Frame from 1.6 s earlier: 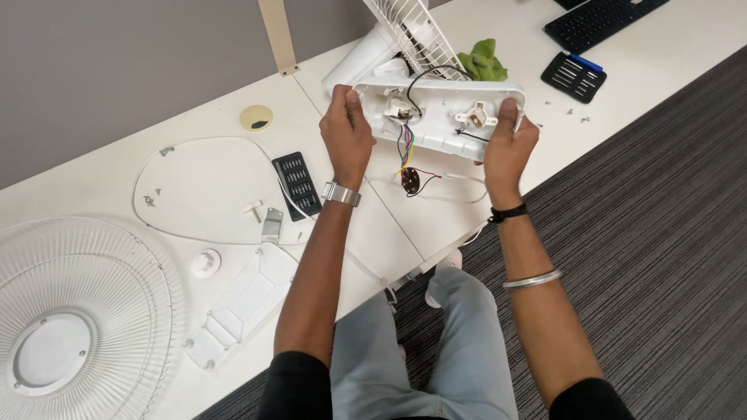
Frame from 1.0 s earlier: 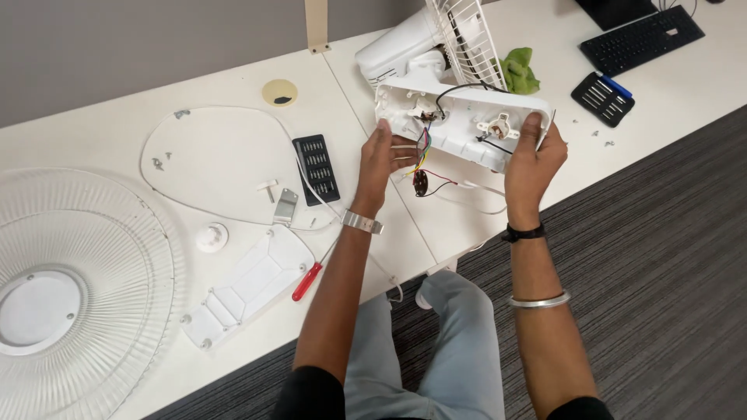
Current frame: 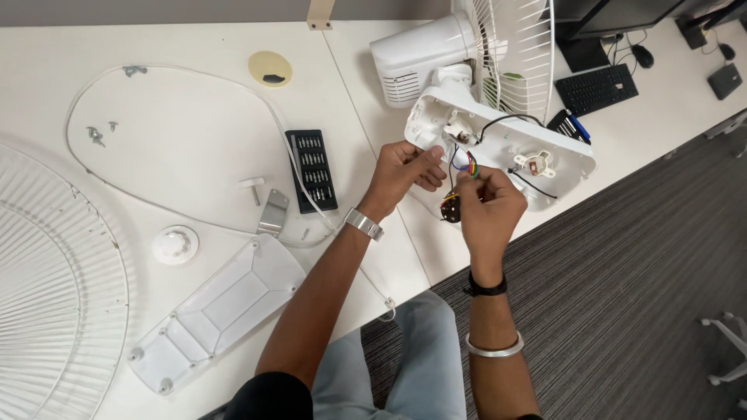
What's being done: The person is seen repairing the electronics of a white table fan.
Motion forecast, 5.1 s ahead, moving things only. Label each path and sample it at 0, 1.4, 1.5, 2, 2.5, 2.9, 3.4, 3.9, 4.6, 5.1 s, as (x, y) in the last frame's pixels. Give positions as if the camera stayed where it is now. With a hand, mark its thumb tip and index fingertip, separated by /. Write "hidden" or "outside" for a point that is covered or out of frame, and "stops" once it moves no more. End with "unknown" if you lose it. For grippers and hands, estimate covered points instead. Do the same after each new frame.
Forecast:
white table fan with open base: (484, 117) (494, 115) (497, 118) (498, 118) (499, 110) (493, 111) (494, 115) (497, 120) (509, 125) (521, 123)
left hand: (436, 150)/(437, 162) (444, 152)/(463, 161) (447, 151)/(465, 164) (448, 145)/(464, 170) (448, 147)/(468, 170) (449, 146)/(469, 170) (452, 148)/(465, 148) (455, 149)/(467, 153) (474, 155)/(478, 156) (482, 152)/(481, 155)
right hand: (462, 172)/(465, 174) (507, 137)/(504, 140) (511, 144)/(511, 141) (501, 152)/(510, 146) (471, 150)/(467, 119) (469, 156)/(466, 135) (473, 141)/(462, 132) (475, 142)/(474, 130) (490, 150)/(485, 138) (503, 161)/(493, 139)

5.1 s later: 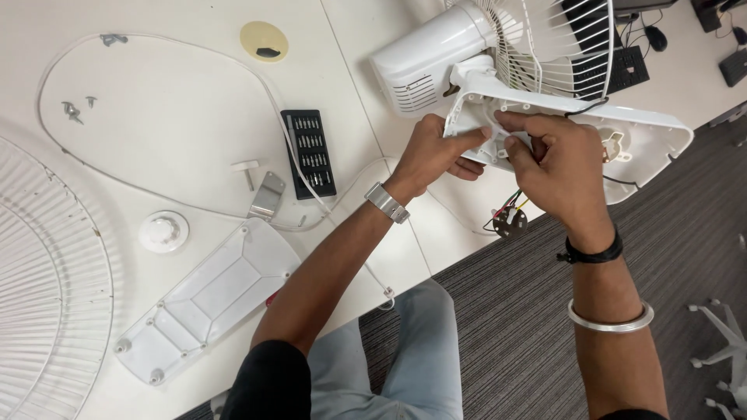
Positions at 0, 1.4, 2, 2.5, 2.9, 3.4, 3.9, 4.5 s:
left hand: (487, 133)/(484, 137) (488, 138)/(477, 78) (496, 133)/(481, 77) (503, 128)/(485, 76) (479, 118)/(480, 102) (471, 143)/(479, 132) (471, 140)/(466, 145) (474, 135)/(468, 135)
right hand: (509, 144)/(500, 119) (499, 140)/(497, 122) (498, 136)/(506, 128) (496, 136)/(507, 122) (506, 143)/(507, 122) (505, 146)/(499, 125) (503, 149)/(498, 129) (511, 154)/(513, 126)

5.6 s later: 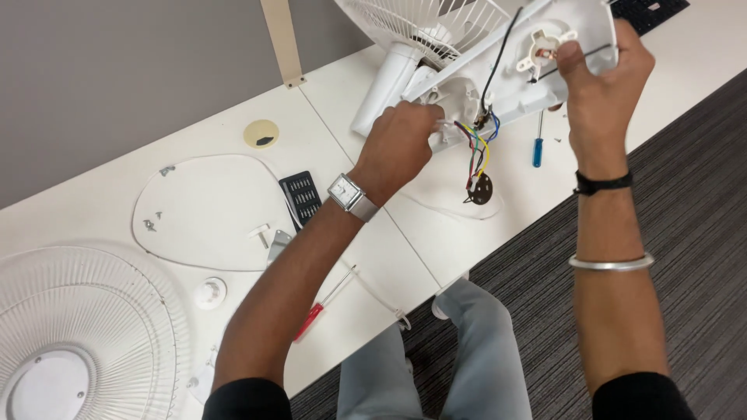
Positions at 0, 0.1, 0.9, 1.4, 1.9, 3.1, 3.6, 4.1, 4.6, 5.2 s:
white table fan with open base: (479, 72) (480, 70) (477, 49) (510, 11) outside outside (559, 29) (575, 61) (584, 59) (581, 57)
left hand: (423, 134)/(433, 130) (432, 129)/(437, 130) (453, 109)/(447, 98) (486, 75)/(480, 83) (471, 14)/(460, 18) (476, 15)/outside (585, 37)/(579, 38) (648, 53)/(640, 42) (637, 84)/(641, 62) (621, 86)/(621, 46)
right hand: (568, 42)/(571, 46) (564, 24)/(570, 13) outside outside outside (452, 61)/outside (552, 111)/(581, 39) (629, 172)/(608, 113) (617, 136)/(642, 95) (626, 135)/(637, 94)

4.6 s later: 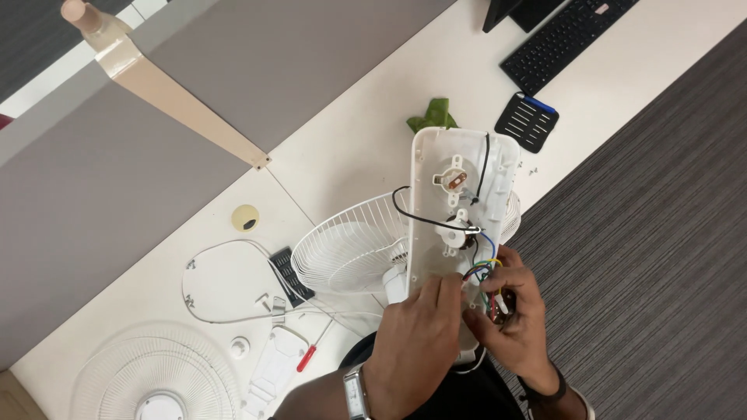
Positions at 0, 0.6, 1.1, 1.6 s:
left hand: (452, 312)/(456, 292) (440, 310)/(443, 273) (444, 322)/(451, 282) (441, 325)/(447, 287)
right hand: (467, 310)/(486, 280) (461, 324)/(478, 285) (455, 328)/(475, 287) (454, 330)/(475, 286)

